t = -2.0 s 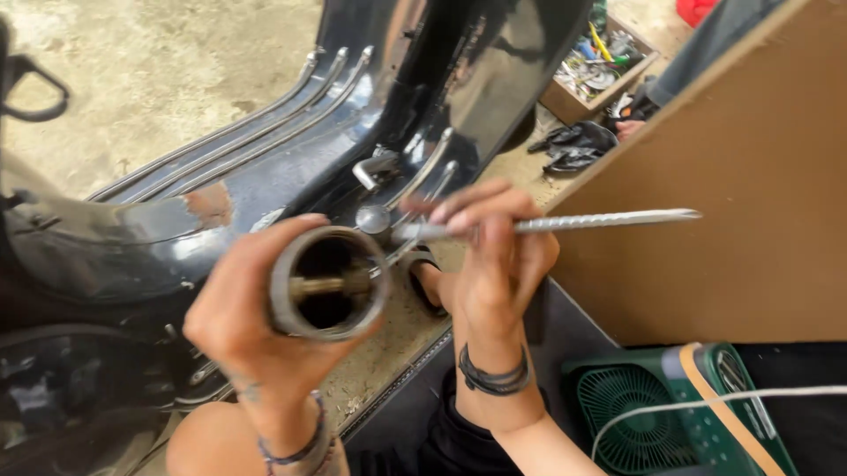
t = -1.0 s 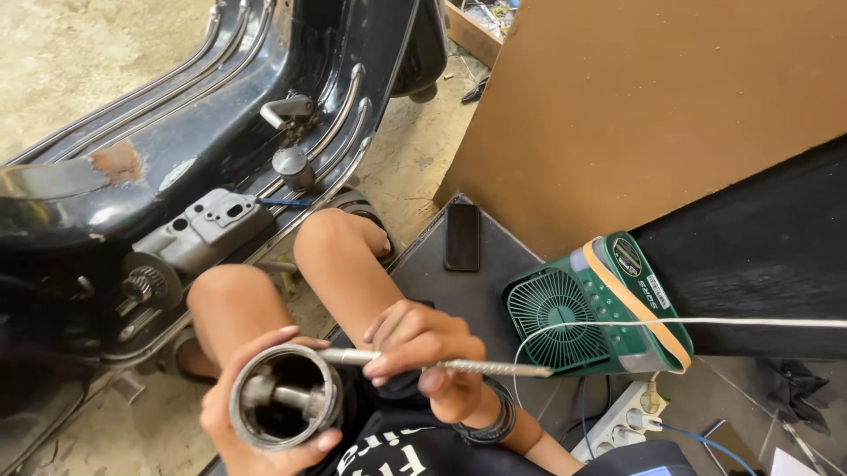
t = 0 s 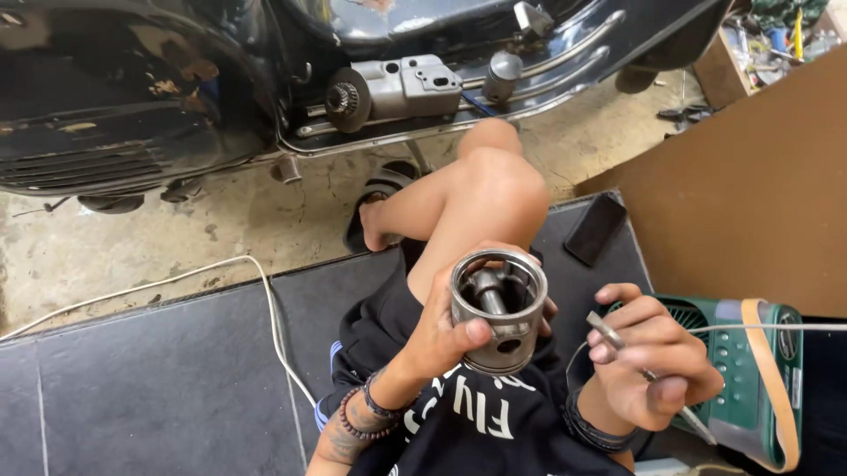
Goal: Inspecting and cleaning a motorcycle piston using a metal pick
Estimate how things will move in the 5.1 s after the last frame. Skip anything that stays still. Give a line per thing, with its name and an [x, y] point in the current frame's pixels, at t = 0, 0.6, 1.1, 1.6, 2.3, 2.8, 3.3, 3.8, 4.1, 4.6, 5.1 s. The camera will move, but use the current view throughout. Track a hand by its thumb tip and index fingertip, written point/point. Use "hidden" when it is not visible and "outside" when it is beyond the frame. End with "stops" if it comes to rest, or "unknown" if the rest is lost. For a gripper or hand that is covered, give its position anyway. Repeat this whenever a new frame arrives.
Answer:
silver motorcycle piston: [499, 308] [436, 101] [402, 94] [368, 119] [444, 86] outside outside outside outside outside outside
long ribbed metal pick: [651, 378] [638, 146] [580, 156] [843, 56] [687, 100] [630, 32] [510, 39] [523, 43] [548, 59] [532, 68] [524, 57]
left hand: [489, 332]/[533, 276] [420, 76]/[460, 80] [380, 71]/[427, 74] [335, 99]/[394, 96] [428, 58]/[458, 73] outside outside outside outside outside outside
right hand: [677, 384]/[619, 361] [639, 129]/[605, 140] [562, 143]/[558, 124] outside/[824, 5] [661, 75]/[674, 59] [589, 24]/[571, 40] [465, 32]/[467, 28] [472, 31]/[474, 41] [497, 40]/[496, 47] [473, 46]/[475, 59] [469, 36]/[471, 45]

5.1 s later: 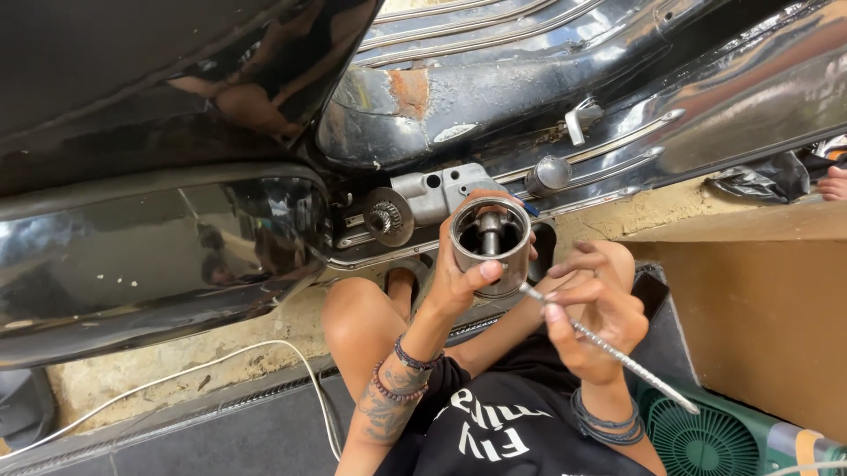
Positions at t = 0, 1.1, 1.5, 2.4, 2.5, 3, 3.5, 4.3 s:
silver motorcycle piston: [491, 243] [523, 235] [578, 266] [530, 283] [523, 294] [544, 366] [564, 375] [565, 402]
long ribbed metal pick: [610, 349] [650, 360] [685, 361] [638, 362] [636, 371] [628, 370] [643, 386] [647, 380]
left hand: [499, 276]/[522, 205] [495, 208]/[558, 198] [530, 222]/[613, 227] [496, 303]/[522, 278] [513, 327]/[546, 301] [542, 403]/[571, 308] [570, 400]/[583, 326] [560, 421]/[599, 350]
right hand: [546, 302]/[546, 302] [614, 348]/[594, 331] [677, 385]/[675, 324] [633, 376]/[646, 368] [630, 383]/[650, 363] [620, 369]/[598, 359] [625, 389]/[611, 374] [630, 383]/[620, 368]

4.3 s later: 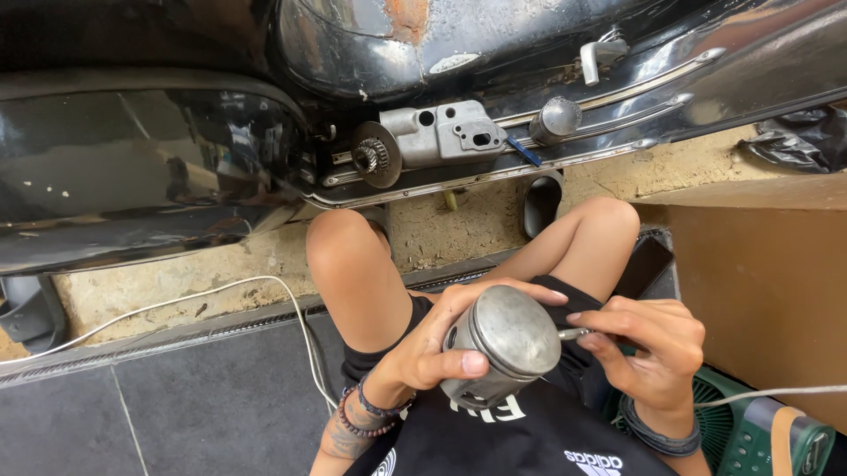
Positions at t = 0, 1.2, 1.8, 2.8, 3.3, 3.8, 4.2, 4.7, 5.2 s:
silver motorcycle piston: [500, 344] [507, 342] [571, 341] [500, 308] [471, 320] [461, 357] [459, 399] [430, 420] [425, 439]
long ribbed metal pick: [603, 333] [606, 345] [650, 338] [591, 307] [562, 319] [560, 319] [563, 308] [552, 358] [540, 380]
left hand: [483, 360]/[552, 296] [506, 371]/[544, 285] [584, 369]/[570, 267] [518, 348]/[508, 261] [471, 356]/[474, 268] [453, 396]/[475, 287] [455, 457]/[477, 323] [405, 466]/[455, 346] outside/[456, 365]
right hand: [583, 334]/[579, 320] [589, 348]/[576, 327] [633, 339]/[620, 323] [577, 308]/[572, 298] [543, 326]/[542, 309] [539, 326]/[542, 309] [526, 327]/[530, 302] [509, 391]/[517, 352] [504, 415]/[511, 368]

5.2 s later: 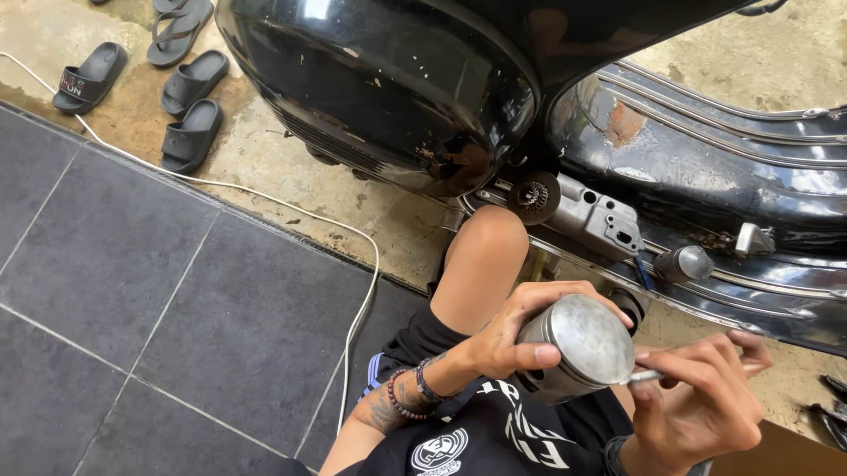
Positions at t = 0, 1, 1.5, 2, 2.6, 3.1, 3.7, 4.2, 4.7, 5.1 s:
silver motorcycle piston: [576, 348] [579, 356] [575, 356] [581, 357] [584, 353] [586, 351] [590, 361] [597, 361] [611, 349] [608, 343]
long ribbed metal pick: [679, 369] [666, 380] [687, 371] [676, 383] [688, 374] [678, 377] [691, 381] [696, 397] [697, 392] [693, 386]
left hand: [555, 356]/[617, 320] [556, 363]/[623, 331] [552, 367]/[617, 335] [565, 379]/[624, 329] [568, 373]/[625, 324] [578, 378]/[621, 317] [579, 384]/[627, 334] [589, 377]/[628, 335] [613, 357]/[634, 319] [611, 356]/[622, 309]
right hand: [639, 374]/[641, 359] [623, 408]/[634, 380] [641, 381]/[643, 359] [640, 387]/[639, 382] [649, 373]/[648, 363] [639, 378]/[639, 369] [655, 384]/[652, 370] [661, 417]/[662, 387] [656, 397]/[668, 376] [647, 387]/[664, 375]

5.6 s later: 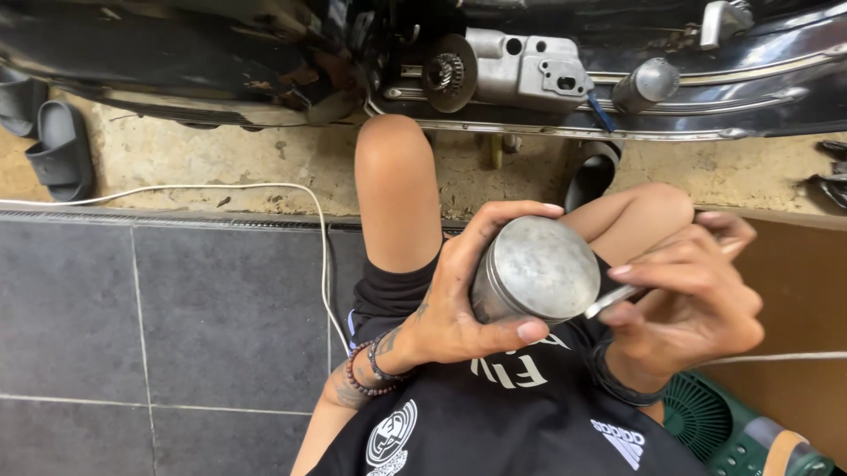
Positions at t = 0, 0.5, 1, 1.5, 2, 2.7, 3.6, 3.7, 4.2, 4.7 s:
silver motorcycle piston: [536, 274] [548, 269] [543, 285] [605, 318] [640, 375] [632, 297] [544, 241] [549, 250] outside [745, 263]
long ribbed metal pick: [655, 280] [643, 280] [657, 263] [698, 300] [744, 359] [808, 349] [704, 300] [716, 315] outside outside
left hand: [541, 327]/[544, 213] [557, 319]/[557, 206] [542, 328]/[558, 226] [618, 356]/[613, 252] [655, 414]/[646, 303] [641, 306]/[651, 248] [543, 261]/[577, 207] [550, 269]/[577, 214] outside [776, 321]/[789, 225]
right hand: [610, 305]/[620, 272] [601, 305]/[610, 277] [616, 280]/[623, 257] [672, 320]/[667, 291] [746, 357]/[759, 363] [771, 335]/[778, 295] [648, 279]/[629, 265] [658, 288]/[639, 275] outside [817, 378]/[758, 341]

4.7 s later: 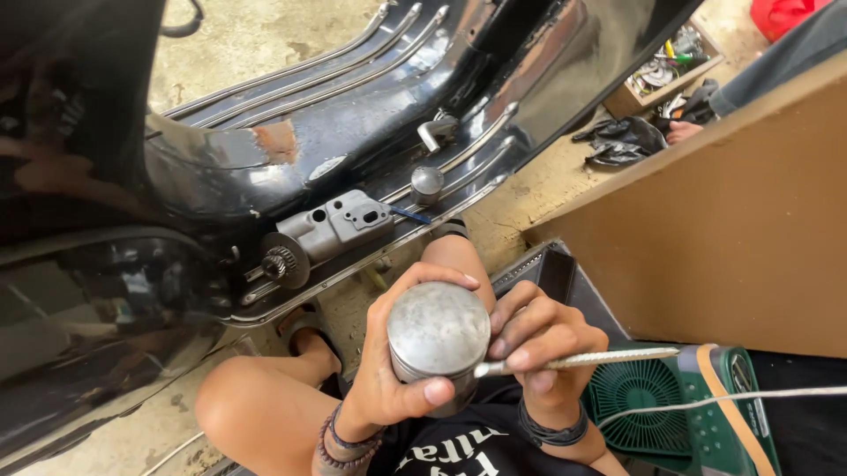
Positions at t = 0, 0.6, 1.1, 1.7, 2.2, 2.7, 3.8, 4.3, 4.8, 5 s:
silver motorcycle piston: [438, 344] [433, 312] [404, 333] [433, 333] [407, 326] [429, 300] [415, 313] [378, 341] [358, 350] [369, 352]
long ribbed metal pick: [577, 360] [581, 346] [560, 359] [570, 374] [541, 358] [566, 340] [540, 370] [505, 390] [504, 369] [512, 332]
left hand: [445, 387]/[468, 289] [436, 340]/[468, 262] [399, 367]/[447, 278] [450, 356]/[462, 277] [423, 345]/[437, 280] [424, 299]/[446, 247] [407, 325]/[441, 256] [357, 361]/[414, 283] [351, 374]/[385, 292] [366, 381]/[398, 295]
right hand: [540, 378]/[514, 367] [526, 342]/[512, 328] [504, 361]/[477, 336] [519, 368]/[486, 342] [485, 358]/[456, 335] [507, 329]/[488, 309] [497, 350]/[493, 326] [470, 385]/[464, 349] [463, 380]/[443, 351] [481, 348]/[460, 331]

